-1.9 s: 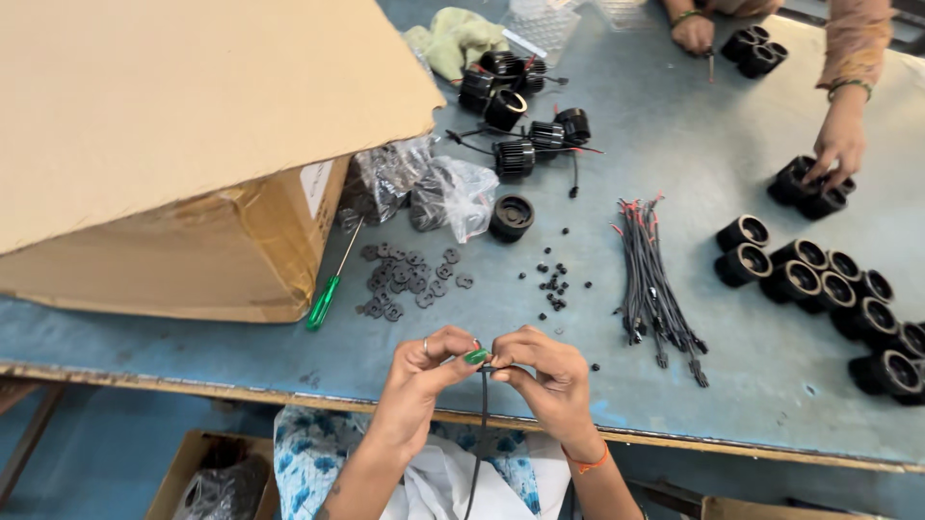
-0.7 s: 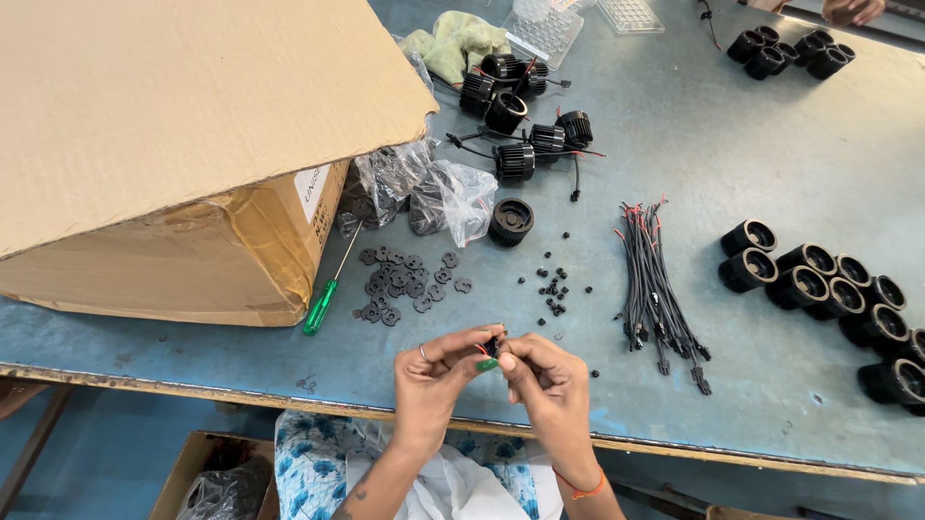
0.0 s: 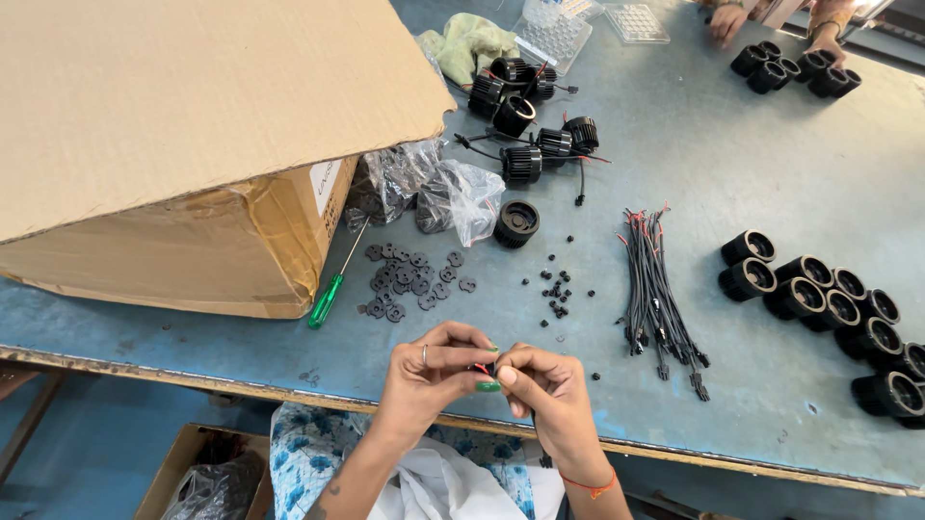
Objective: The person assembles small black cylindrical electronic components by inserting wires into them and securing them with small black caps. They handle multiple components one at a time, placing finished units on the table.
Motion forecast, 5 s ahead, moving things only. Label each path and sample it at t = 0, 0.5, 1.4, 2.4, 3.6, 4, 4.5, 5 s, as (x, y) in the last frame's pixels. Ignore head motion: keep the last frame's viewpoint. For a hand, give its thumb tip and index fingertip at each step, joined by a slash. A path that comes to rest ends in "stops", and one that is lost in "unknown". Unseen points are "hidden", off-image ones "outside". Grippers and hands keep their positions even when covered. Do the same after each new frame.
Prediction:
black cable with red wire tip: (532, 412) (510, 391) (489, 398) (421, 350) (491, 397) stops
left hand: (486, 383)/(490, 356) (493, 394)/(495, 367) (480, 387)/(484, 377) (445, 338)/(452, 323) (527, 385)/(527, 383) (525, 386)/(525, 388) (521, 384)/(521, 388) (524, 384)/(528, 394)
right hand: (507, 372)/(499, 377) (508, 382)/(504, 385) (483, 401)/(498, 373) (550, 399)/(554, 387) (566, 382)/(556, 367) (554, 385)/(551, 368) (546, 391)/(550, 374) (549, 393)/(552, 376)

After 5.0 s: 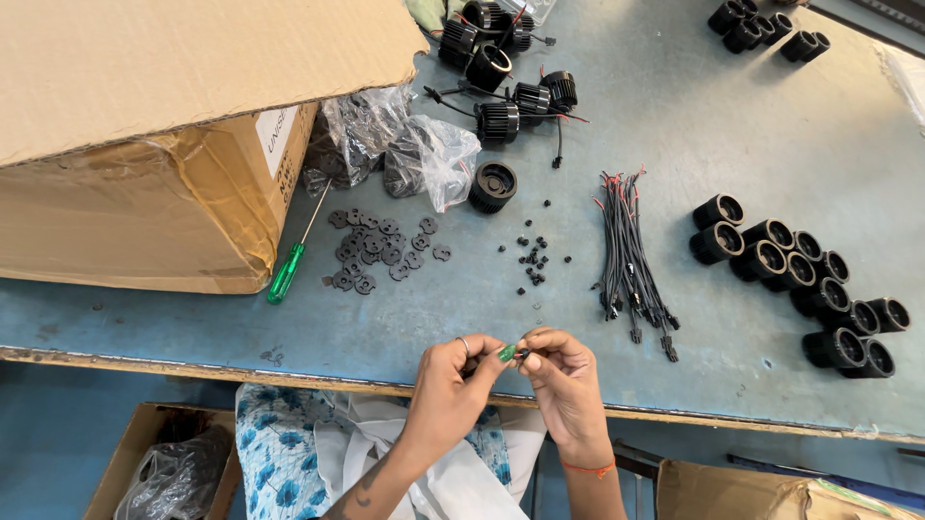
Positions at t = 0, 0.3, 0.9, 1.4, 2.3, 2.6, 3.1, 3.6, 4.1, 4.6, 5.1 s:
black cable with red wire tip: (468, 373) (467, 372) (471, 374) (474, 377) (472, 395) (467, 384) (468, 389) (487, 362) (486, 346) (504, 346) (821, 58)
left hand: (506, 353)/(509, 362) (505, 352)/(511, 362) (506, 352)/(513, 361) (493, 368)/(490, 297) (498, 370)/(506, 360) (496, 366)/(506, 359) (491, 365)/(498, 357) (434, 370)/(443, 362) (436, 359)/(439, 355) (452, 370)/(460, 367) (425, 302)/(431, 294)
right hand: (529, 360)/(531, 343) (528, 358)/(532, 343) (525, 359)/(531, 344) (518, 368)/(518, 350) (519, 361)/(522, 368) (542, 355)/(530, 347) (514, 366)/(512, 352) (489, 362)/(487, 351) (521, 322)/(520, 315) (575, 283)/(571, 279) (798, 76)/(836, 57)

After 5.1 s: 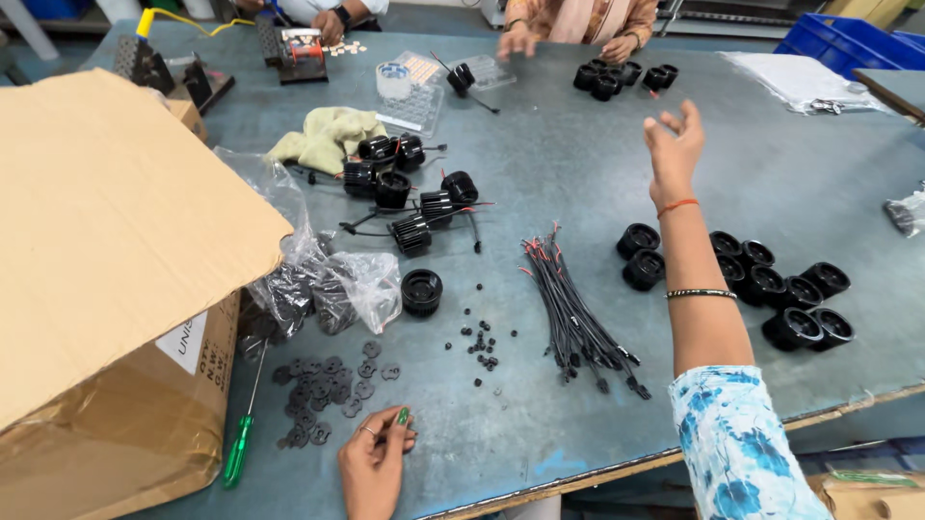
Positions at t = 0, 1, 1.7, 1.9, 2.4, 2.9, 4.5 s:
black cable with red wire tip: hidden (630, 219) (540, 396) (542, 403) (500, 427) (501, 438) (468, 427)
flat black notched washer: hidden hidden hidden hidden (435, 407) (430, 413) (422, 421)
left hand: (399, 422)/(403, 411) (404, 417)/(406, 404) (396, 376)/(392, 363) (394, 366)/(388, 360) (424, 415)/(430, 395) (431, 429)/(421, 398) (421, 435)/(379, 396)
right hand: (648, 118)/(670, 96) (636, 236)/(631, 222) (516, 386)/(509, 370) (509, 390)/(502, 373) (459, 417)/(458, 405) (452, 428)/(446, 418) (452, 431)/(439, 394)

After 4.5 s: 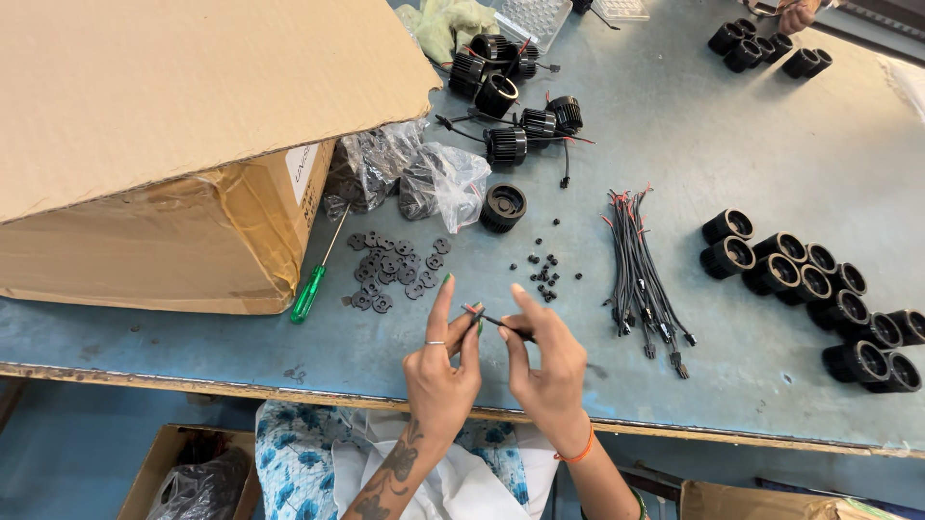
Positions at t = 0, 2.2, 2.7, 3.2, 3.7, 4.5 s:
black cable with red wire tip: (523, 334) (486, 317) (475, 341) (470, 341) (464, 340) (467, 376)
flat black notched washer: (478, 316) hidden hidden hidden hidden (469, 348)
left hand: (472, 329)/(447, 280) (457, 316)/(468, 313) (455, 341)/(465, 330) unknown
right hand: (507, 332)/(510, 293) (498, 304)/(499, 299) (468, 319)/(470, 315) unknown

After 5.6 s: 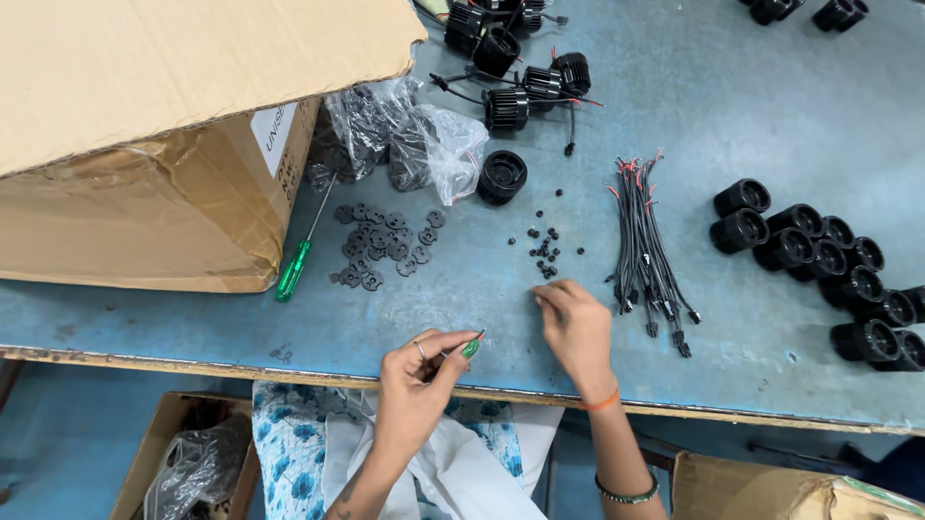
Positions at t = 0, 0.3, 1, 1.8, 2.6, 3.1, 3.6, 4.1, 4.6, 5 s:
black cable with red wire tip: (431, 368) (453, 374) (451, 373) (468, 371) (474, 370) (474, 384) (499, 366) (527, 381) (590, 249) (761, 78)
small black cap: (538, 298) (508, 333) (498, 347) (501, 361) hidden hidden hidden (530, 374) hidden hidden
left hand: (466, 356)/(475, 338) (486, 357)/(488, 353) (484, 353)/(493, 356) (478, 371)/(471, 293) (478, 366)/(490, 353) (498, 371)/(504, 354) (535, 358)/(538, 349) (524, 378)/(536, 378) (470, 328)/(478, 304) (470, 324)/(478, 315)
right hand: (542, 304)/(534, 289) (517, 334)/(512, 316) (503, 355)/(500, 338) (510, 367)/(510, 353) (517, 354)/(517, 341) (522, 361)/(516, 346) (554, 343)/(550, 333) (598, 312)/(596, 307) (666, 200)/(660, 208) (792, 112)/(794, 104)

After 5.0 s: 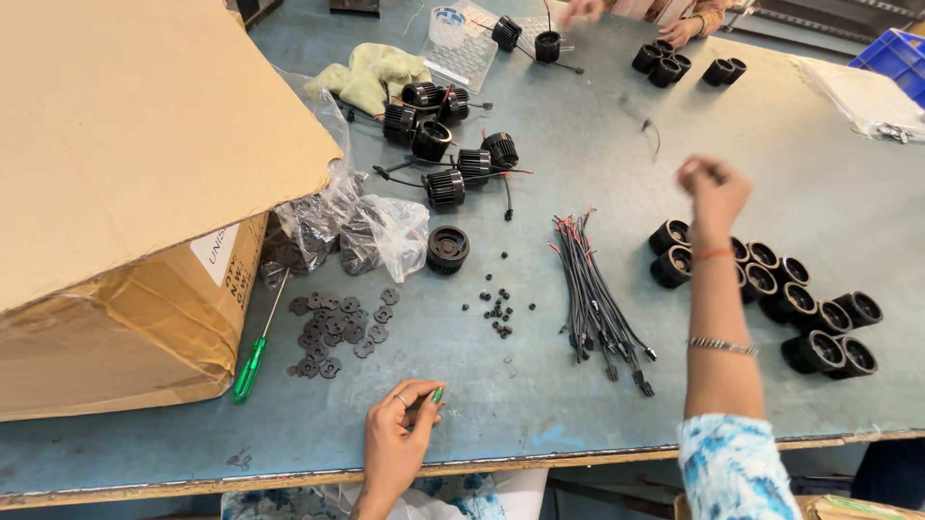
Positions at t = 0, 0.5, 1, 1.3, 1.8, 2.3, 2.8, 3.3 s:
black cable with red wire tip: (655, 139) (684, 99) (684, 99) hidden hidden hidden hidden hidden
black cable with red wire tip: hidden hidden (666, 243) (635, 311) (551, 388) (484, 402) (489, 417) (484, 416)
flat black notched washer: hidden hidden hidden hidden hidden (415, 377) (421, 388) (421, 398)
left hand: (433, 398)/(440, 386) (433, 403)/(441, 391) (435, 401)/(443, 391) (401, 378)/(401, 362) (372, 351)/(364, 342) (398, 386)/(407, 375) (414, 405)/(417, 389) (415, 416)/(412, 399)
right hand: (688, 162)/(688, 156) (597, 273)/(603, 272) (653, 239)/(649, 227) (610, 299)/(610, 288) (529, 379)/(527, 365) (445, 397)/(445, 384) (444, 403)/(444, 393) (444, 409)/(446, 408)

